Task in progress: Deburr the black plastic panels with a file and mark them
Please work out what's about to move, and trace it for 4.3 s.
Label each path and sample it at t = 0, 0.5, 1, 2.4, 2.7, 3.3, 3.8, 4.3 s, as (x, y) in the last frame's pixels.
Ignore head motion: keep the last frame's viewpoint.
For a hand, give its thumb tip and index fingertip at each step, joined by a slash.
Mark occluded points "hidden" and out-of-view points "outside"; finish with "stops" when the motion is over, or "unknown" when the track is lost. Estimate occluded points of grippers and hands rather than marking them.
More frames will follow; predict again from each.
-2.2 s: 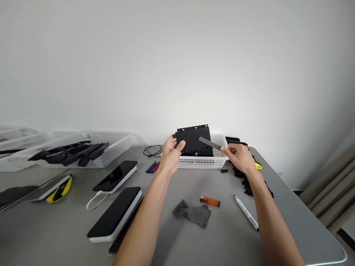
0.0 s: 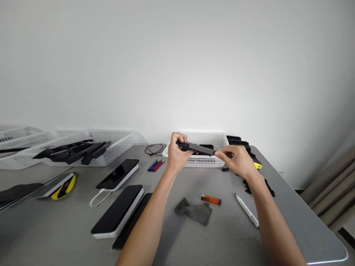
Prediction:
black plastic panel: (195, 149) (196, 148) (198, 148) (202, 149) (201, 148) (201, 149) (200, 148) (187, 137)
metal file with black and yellow handle: (221, 154) (224, 153) (228, 146) (226, 153) (227, 153) (227, 153) (229, 153) (235, 146)
left hand: (193, 150)/(182, 143) (194, 148)/(182, 143) (193, 149)/(183, 144) (198, 149)/(197, 143) (198, 148)/(195, 143) (197, 149)/(195, 144) (196, 148)/(192, 142) (185, 138)/(176, 129)
right hand: (215, 152)/(223, 162) (218, 151)/(225, 160) (224, 144)/(226, 155) (220, 149)/(232, 159) (221, 149)/(233, 159) (221, 149)/(234, 159) (224, 149)/(237, 158) (235, 137)/(233, 145)

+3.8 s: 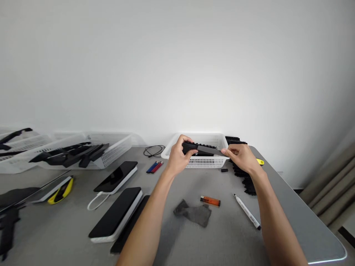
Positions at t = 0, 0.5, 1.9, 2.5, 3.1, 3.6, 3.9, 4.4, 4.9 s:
black plastic panel: (199, 149) (186, 138) (198, 170) (193, 172) (186, 172) (188, 174) (193, 177) (197, 181) (188, 175)
metal file with black and yellow handle: (227, 154) (232, 146) (230, 209) stops
gray cloth: (192, 213) (192, 213) (192, 213) (192, 213) (192, 213) (199, 207) (210, 161) (207, 168) (208, 178)
left hand: (195, 149)/(191, 143) (184, 139)/(175, 131) (192, 167)/(188, 165) (179, 165)/(184, 161) (173, 165)/(187, 162) (175, 166)/(191, 163) (182, 168)/(194, 167) (187, 170)/(200, 169) (176, 168)/(188, 165)
right hand: (223, 149)/(236, 158) (233, 138)/(232, 145) (223, 183)/(220, 185) (202, 178)/(202, 178) (197, 197)/(192, 198) (204, 205)/(195, 209) (212, 165)/(208, 157) (211, 178)/(204, 164) (210, 182)/(203, 179)

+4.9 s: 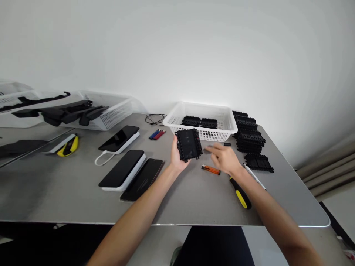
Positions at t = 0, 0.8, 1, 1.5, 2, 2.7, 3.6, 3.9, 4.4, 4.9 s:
black plastic panel: (189, 144) (191, 145) (199, 151) (197, 149) (191, 145) (196, 147) (202, 152) (202, 152) (195, 147) (203, 153)
gray cloth: (210, 149) (210, 148) (205, 141) (203, 148) (210, 145) (202, 147) (205, 143) (204, 146) (198, 156) (208, 141)
left hand: (176, 136)/(190, 135) (178, 136)/(192, 135) (189, 140)/(203, 139) (188, 139)/(202, 140) (180, 135)/(196, 135) (186, 139)/(200, 138) (193, 142)/(207, 142) (192, 142)/(207, 144) (182, 137)/(198, 139) (194, 142)/(209, 144)
right hand: (212, 154)/(205, 150) (212, 154)/(203, 147) (212, 151)/(204, 139) (205, 158)/(203, 145) (211, 153)/(205, 149) (204, 160)/(201, 147) (207, 156)/(202, 142) (207, 159)/(202, 145) (198, 168)/(196, 157) (211, 151)/(204, 140)

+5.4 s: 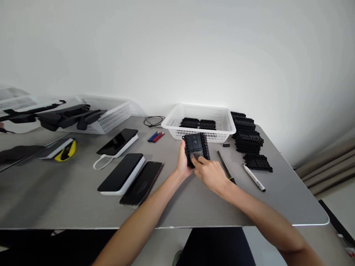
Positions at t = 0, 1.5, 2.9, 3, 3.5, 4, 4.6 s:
black plastic panel: (196, 149) (192, 148) (199, 155) (200, 155) (196, 154) (188, 149) (199, 156)
gray cloth: (196, 155) (200, 148) (209, 141) (210, 140) (209, 143) (210, 148) (205, 146)
left hand: (184, 141)/(199, 142) (187, 142)/(197, 141) (199, 144)/(196, 143) (199, 144)/(197, 144) (195, 143)/(194, 144) (187, 138)/(187, 140) (192, 140)/(195, 143)
right hand: (197, 168)/(191, 158) (206, 161)/(195, 152) (213, 151)/(206, 140) (214, 151)/(206, 142) (212, 152)/(205, 144) (214, 154)/(205, 152) (209, 156)/(199, 149)

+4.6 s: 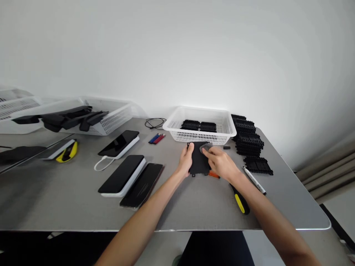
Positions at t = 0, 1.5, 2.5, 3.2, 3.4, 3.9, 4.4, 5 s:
black plastic panel: (200, 158) hidden hidden (199, 144) (200, 145) (196, 144) (196, 142) (201, 149)
gray cloth: (206, 148) (209, 145) (206, 150) (218, 140) (220, 139) (208, 150) (211, 155) (199, 184)
right hand: (210, 158)/(200, 151) (214, 154)/(204, 148) (210, 158)/(201, 153) (221, 148)/(214, 139) (222, 148)/(216, 138) (210, 157)/(203, 151) (213, 156)/(206, 159) (217, 147)/(211, 150)

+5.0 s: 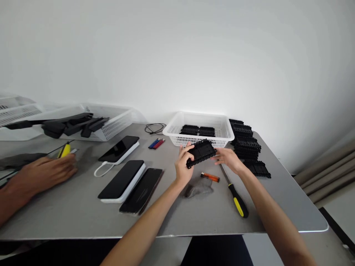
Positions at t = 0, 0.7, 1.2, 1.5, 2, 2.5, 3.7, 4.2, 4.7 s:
black plastic panel: (200, 153) (209, 147) (205, 147) (205, 146) (206, 146) (211, 152) (211, 153) (212, 154) (217, 158)
white marker pen: (253, 184) (253, 184) (252, 182) (247, 185) (236, 151) (226, 162) (228, 164) (227, 164) (232, 160)
left hand: (194, 161)/(193, 163) (204, 156)/(204, 150) (203, 156)/(201, 150) (203, 156)/(200, 148) (203, 157)/(200, 148) (206, 162)/(204, 154) (209, 162)/(206, 155) (209, 163)/(207, 155) (212, 166)/(210, 158)
right hand: (215, 151)/(209, 154) (215, 156)/(219, 153) (249, 178)/(252, 179) (246, 185)/(246, 183) (230, 152)/(230, 146) (217, 162)/(217, 164) (221, 162)/(217, 160) (220, 163)/(216, 160) (226, 158)/(223, 151)

